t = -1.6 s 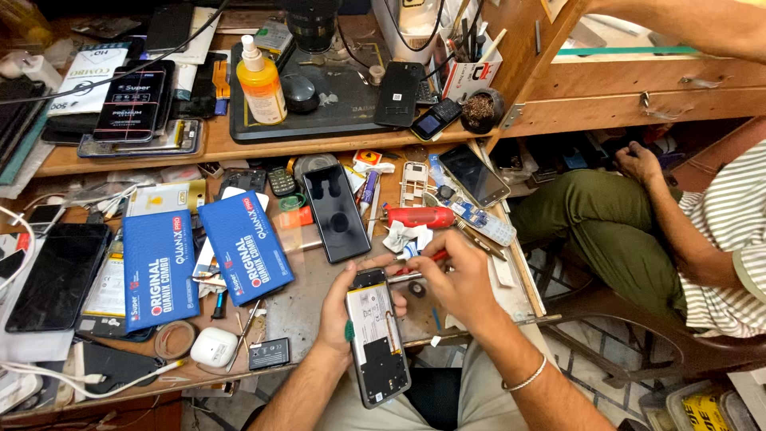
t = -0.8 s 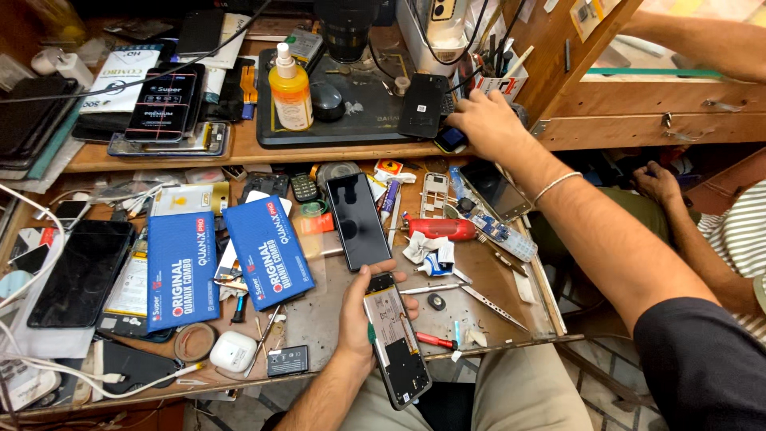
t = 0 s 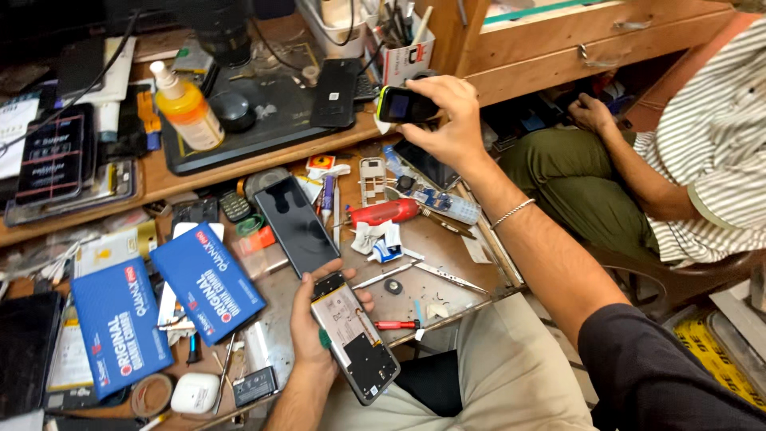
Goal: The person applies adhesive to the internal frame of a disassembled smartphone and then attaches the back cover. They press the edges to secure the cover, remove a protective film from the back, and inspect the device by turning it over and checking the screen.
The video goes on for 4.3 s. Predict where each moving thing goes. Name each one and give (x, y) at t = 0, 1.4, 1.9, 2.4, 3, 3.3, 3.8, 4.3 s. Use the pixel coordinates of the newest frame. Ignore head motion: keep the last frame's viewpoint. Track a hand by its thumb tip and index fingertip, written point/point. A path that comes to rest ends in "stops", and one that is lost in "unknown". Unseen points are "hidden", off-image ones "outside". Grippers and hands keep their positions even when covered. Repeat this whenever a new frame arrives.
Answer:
disassembled smartphone with exposed battery: (354, 338) (354, 340) (358, 336) (356, 334) (349, 333) (340, 322) (333, 318) (333, 308)
black and lime green keypad phone: (409, 107) (440, 107) (458, 112) (526, 121) (489, 135) (478, 137) (615, 119) (615, 119)
left hand: (305, 276)/(340, 262) (308, 276)/(341, 265) (312, 273)/(344, 261) (312, 271)/(344, 258) (284, 277)/(343, 252) (278, 276)/(324, 248) (266, 279)/(312, 250) (265, 289)/(277, 262)
right hand: (407, 125)/(412, 86) (454, 104)/(410, 113) (475, 111)/(440, 116) (538, 117)/(526, 121) (529, 128)/(499, 121) (521, 124)/(493, 118) (524, 121)/(486, 118) (376, 322)/(384, 260)

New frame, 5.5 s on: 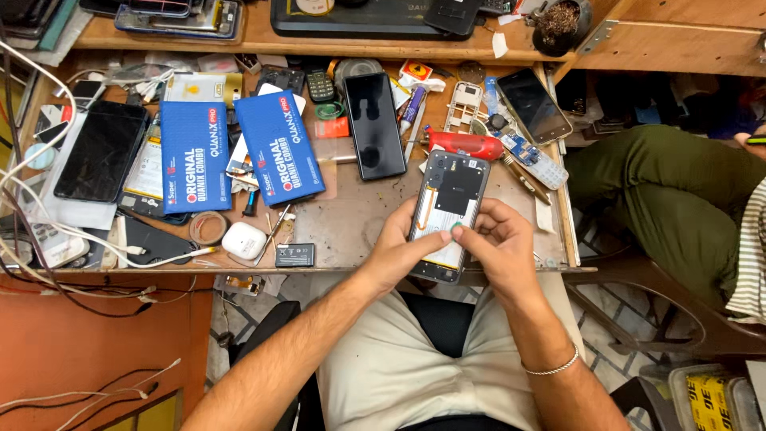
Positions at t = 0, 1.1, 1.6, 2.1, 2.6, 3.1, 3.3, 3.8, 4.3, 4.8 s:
disassembled smartphone with exposed battery: (446, 215) (410, 195) (414, 203) (414, 201) (415, 196) (415, 208) (418, 211) (422, 213) stops
blue and white glue tube: (461, 178) (461, 178) (460, 180) (452, 194) (502, 179) (486, 166) (453, 163) (441, 164) (440, 164) (450, 149)
left hand: (446, 234)/(446, 202) (425, 204)/(418, 181) (426, 211)/(424, 192) (424, 212)/(428, 194) (432, 204)/(430, 185) (427, 217)/(427, 198) (431, 222)/(428, 202) (435, 224)/(433, 202) stops
right hand: (458, 231)/(460, 208) (492, 181)/(470, 157) (465, 200)/(477, 180) (469, 208)/(464, 201) (513, 191)/(522, 173) (480, 172)/(497, 137) (447, 174)/(443, 157) (424, 169)/(427, 159) (421, 166)/(424, 158) (435, 149)/(435, 139)

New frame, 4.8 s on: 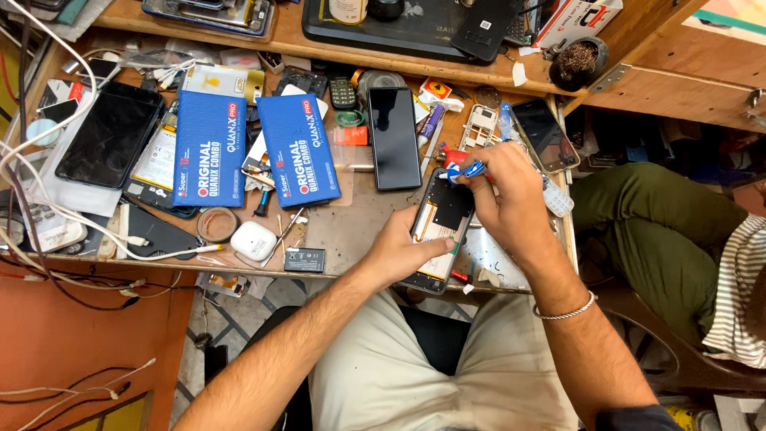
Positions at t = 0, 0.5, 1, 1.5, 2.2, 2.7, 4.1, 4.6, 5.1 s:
disassembled smartphone with exposed battery: (439, 230) (441, 231) (438, 233) (437, 232) (433, 226) (430, 218) (417, 209) stops
blue and white glue tube: (467, 171) (475, 166) (490, 172) (506, 181) (499, 195) (489, 210) (474, 262) (468, 269) (452, 271)
left hand: (451, 244)/(449, 224) (451, 244)/(449, 226) (449, 245)/(448, 225) (446, 243)/(447, 222) (443, 237)/(440, 217) (442, 230)/(440, 213) (433, 215)/(428, 198) stops
right hand: (467, 170)/(470, 161) (474, 166)/(476, 158) (491, 172)/(491, 165) (501, 181)/(509, 172) (500, 197)/(502, 188) (488, 209)/(491, 202) (482, 262)/(473, 254) (474, 269)/(467, 262) (456, 269)/(450, 263)

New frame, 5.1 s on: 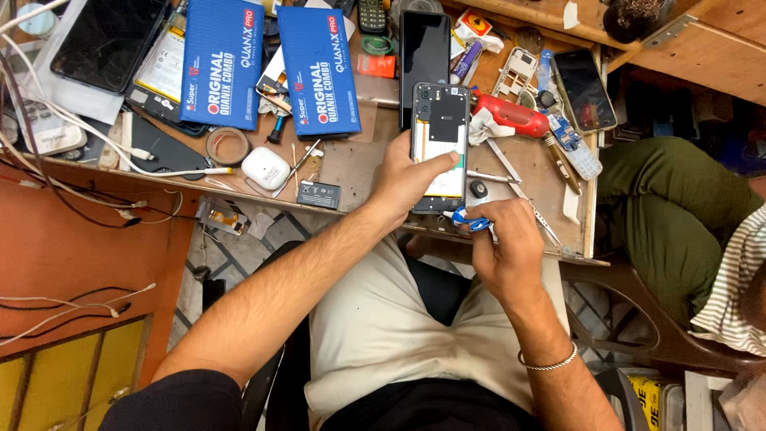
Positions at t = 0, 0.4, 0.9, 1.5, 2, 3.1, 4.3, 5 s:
disassembled smartphone with exposed battery: (439, 148) (439, 146) (444, 148) (447, 151) (449, 150) (456, 156) (455, 161) (473, 185)
blue and white glue tube: (472, 221) (453, 219) (440, 214) (443, 209) (444, 205) (458, 167) (480, 128) (605, 169)
left hand: (455, 157)/(449, 138) (450, 144)/(451, 139) (392, 114)/(458, 132) (396, 117)/(458, 141) (395, 120)/(454, 141) (405, 123)/(463, 146) (416, 125)/(463, 145) (439, 139)/(488, 163)
right hand: (475, 220)/(470, 213) (457, 215)/(451, 211) (444, 209)/(442, 205) (450, 205)/(443, 198) (446, 199)/(444, 194) (461, 161)/(462, 153) (477, 119)/(484, 114) (613, 171)/(625, 162)

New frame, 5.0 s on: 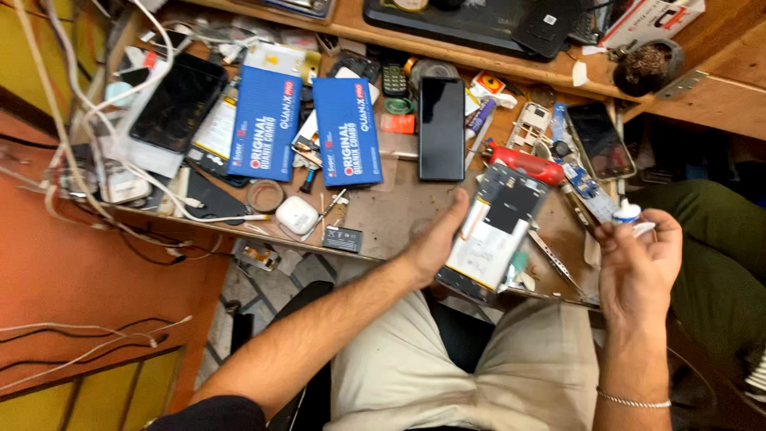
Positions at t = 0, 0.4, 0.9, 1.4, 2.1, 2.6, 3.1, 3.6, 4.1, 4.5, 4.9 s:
disassembled smartphone with exposed battery: (492, 232) (493, 244) (442, 190) (433, 192) (428, 184) stops
blue and white glue tube: (630, 219) (549, 217) (485, 237) stops
black phone back cover with white sticker: (549, 24) (549, 24) (549, 24) (549, 24) (549, 24) (562, 15) (557, 9) (557, 8) (556, 15) (586, 65) (566, 166)
left hand: (458, 191)/(507, 212) (456, 198)/(529, 226) (402, 154)/(471, 155) (405, 155)/(458, 159) (403, 149)/(451, 153) (406, 141)/(450, 150) (402, 141)/(455, 159) (405, 148)/(454, 157) (404, 147)/(445, 158) (413, 158)/(431, 153) (412, 159)/(426, 141)
right hand: (632, 222)/(645, 213) (535, 228)/(564, 207) (478, 253)/(508, 216) (605, 280)/(617, 283) (593, 38)/(607, 40) (554, 33)/(594, 25) (549, 34)/(562, 32) outside (548, 44)/(578, 36) (600, 99)/(622, 84) (590, 213)/(608, 193)

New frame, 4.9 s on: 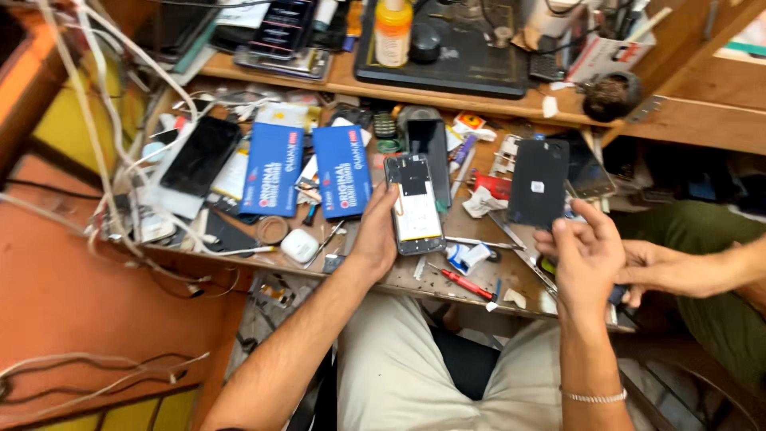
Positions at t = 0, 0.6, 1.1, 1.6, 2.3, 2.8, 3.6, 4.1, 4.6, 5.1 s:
disassembled smartphone with exposed battery: (414, 205) (348, 181) (343, 184) stops
black phone back cover with white sticker: (537, 183) (463, 195) (458, 194) (460, 194) (403, 203) (403, 203) (391, 202) (369, 194) (374, 191) (385, 191)
left hand: (394, 187)/(407, 172) (330, 158)/(322, 151) (439, 234)/(434, 245) (415, 250)/(400, 241) (364, 197)/(431, 192) (364, 197)/(432, 190) (356, 204)/(417, 187) (335, 204)/(393, 176) (335, 197)/(401, 175) (342, 191)/(414, 175)
right hand: (558, 222)/(573, 203) (497, 239)/(498, 217) (488, 233)/(492, 214) (494, 237)/(494, 219) (432, 263)/(429, 248) (433, 260)/(430, 250) (428, 258)/(429, 254) (413, 293)/(412, 290) (445, 265)/(444, 265) (480, 239)/(478, 254)

